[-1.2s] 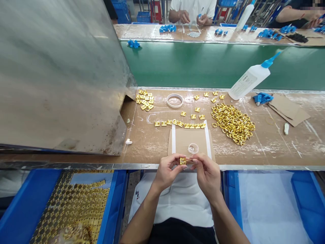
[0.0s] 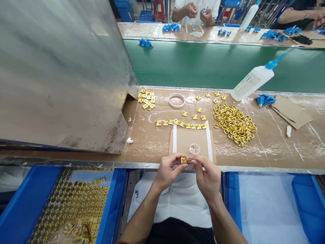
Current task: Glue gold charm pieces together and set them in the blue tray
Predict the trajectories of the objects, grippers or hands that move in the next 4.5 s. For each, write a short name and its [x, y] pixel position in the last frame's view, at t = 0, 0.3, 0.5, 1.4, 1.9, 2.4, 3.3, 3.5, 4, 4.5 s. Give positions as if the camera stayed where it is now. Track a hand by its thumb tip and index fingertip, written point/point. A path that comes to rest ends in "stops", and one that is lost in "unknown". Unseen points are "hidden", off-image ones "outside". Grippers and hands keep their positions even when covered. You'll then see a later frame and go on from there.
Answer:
thin glue applicator stick: [190, 160] [190, 160] [190, 160] [198, 149] [196, 148] [203, 149] [199, 153] [193, 159] stops
right hand: [194, 159]/[187, 161] [194, 159]/[186, 160] [193, 158]/[186, 160] [204, 150]/[197, 150] [200, 148]/[194, 149] [209, 149]/[203, 150] [209, 152]/[202, 153] [202, 156]/[195, 157] [197, 157]/[191, 159] [196, 157]/[190, 160]

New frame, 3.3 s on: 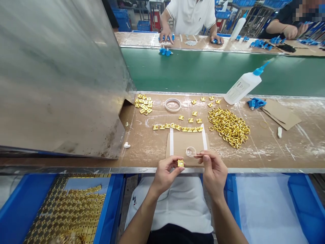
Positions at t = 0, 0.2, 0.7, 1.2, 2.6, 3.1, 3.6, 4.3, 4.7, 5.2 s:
thin glue applicator stick: [195, 156] [189, 161] [188, 162] [188, 162] [187, 162] [187, 163] [187, 163] [187, 162] [196, 154] [193, 153]
right hand: [205, 154]/[198, 156] [197, 158]/[191, 160] [193, 159]/[187, 161] [192, 160]/[186, 162] [192, 162]/[186, 164] [191, 162]/[185, 164] [191, 161]/[184, 163] [190, 161]/[184, 164] [202, 155]/[195, 155] [205, 163]/[205, 152]

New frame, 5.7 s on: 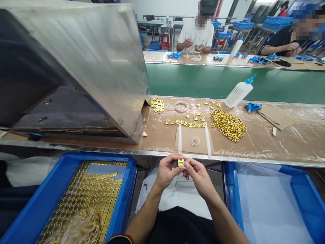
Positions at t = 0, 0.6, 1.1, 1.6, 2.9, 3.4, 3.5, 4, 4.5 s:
square gold charm piece: [181, 163] [98, 189] [66, 214] [63, 210] [165, 154] stops
gold ring piece: hidden [73, 127] hidden hidden [173, 148] [172, 151] [170, 152] [168, 153] [165, 153]
left hand: [185, 167]/[183, 159] [92, 195]/[103, 182] [51, 225]/[72, 205] [53, 218]/[66, 201] [166, 157]/[167, 153] [170, 158]/[168, 149] [169, 159]/[168, 151] [171, 160]/[170, 152] [170, 158]/[168, 153]
right hand: [183, 161]/[182, 170] [100, 173]/[107, 173] unknown

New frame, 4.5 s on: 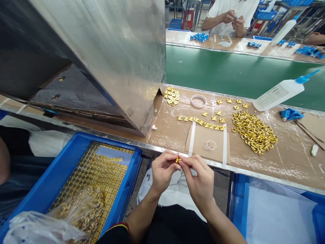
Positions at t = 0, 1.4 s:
square gold charm piece: [177, 160] [164, 159]
gold ring piece: [179, 160] [167, 159]
left hand: [183, 165]/[180, 158] [162, 159]/[167, 160]
right hand: [181, 161]/[176, 160] [169, 158]/[166, 158]

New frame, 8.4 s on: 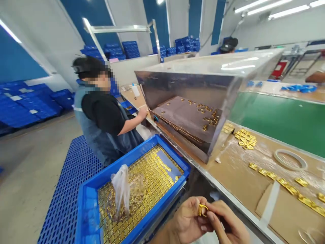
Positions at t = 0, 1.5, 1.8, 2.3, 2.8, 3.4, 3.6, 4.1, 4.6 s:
square gold charm piece: [200, 210] [216, 184] [225, 186] [225, 190] [230, 194] [226, 193] [225, 193] [229, 195] [236, 206]
gold ring piece: [204, 211] [221, 185] [229, 188] [230, 192] [236, 196] [230, 195] [229, 195] [234, 197] [241, 208]
left hand: [201, 203]/[201, 214] [220, 177]/[216, 188] [229, 179]/[225, 190] [228, 181]/[225, 195] [233, 184]/[233, 198] [226, 181]/[227, 197] [227, 182]/[227, 197] [232, 183]/[231, 200] [245, 203]/[237, 212]

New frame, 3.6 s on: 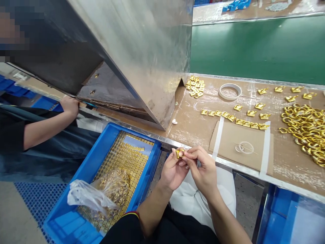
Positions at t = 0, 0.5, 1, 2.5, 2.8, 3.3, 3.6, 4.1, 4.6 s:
square gold charm piece: [178, 154] [181, 154] [187, 162] [188, 154] [191, 155] [190, 155] [189, 155] [184, 157] [183, 162]
gold ring piece: [181, 154] [185, 153] [190, 162] [191, 155] [194, 156] [193, 155] [192, 155] [188, 157] [188, 161]
left hand: [178, 143]/[180, 156] [182, 142]/[184, 157] [191, 157]/[189, 165] [190, 143]/[191, 156] [192, 144]/[194, 155] [192, 144]/[194, 157] [190, 145]/[192, 156] [185, 150]/[190, 159] [182, 154]/[191, 159]
right hand: [186, 154]/[185, 162] [191, 155]/[187, 152] [194, 158]/[191, 164] [196, 157]/[194, 160] [197, 157]/[196, 159] [198, 157]/[195, 160] [196, 157]/[193, 160] [187, 162]/[189, 151] [184, 165]/[183, 155]

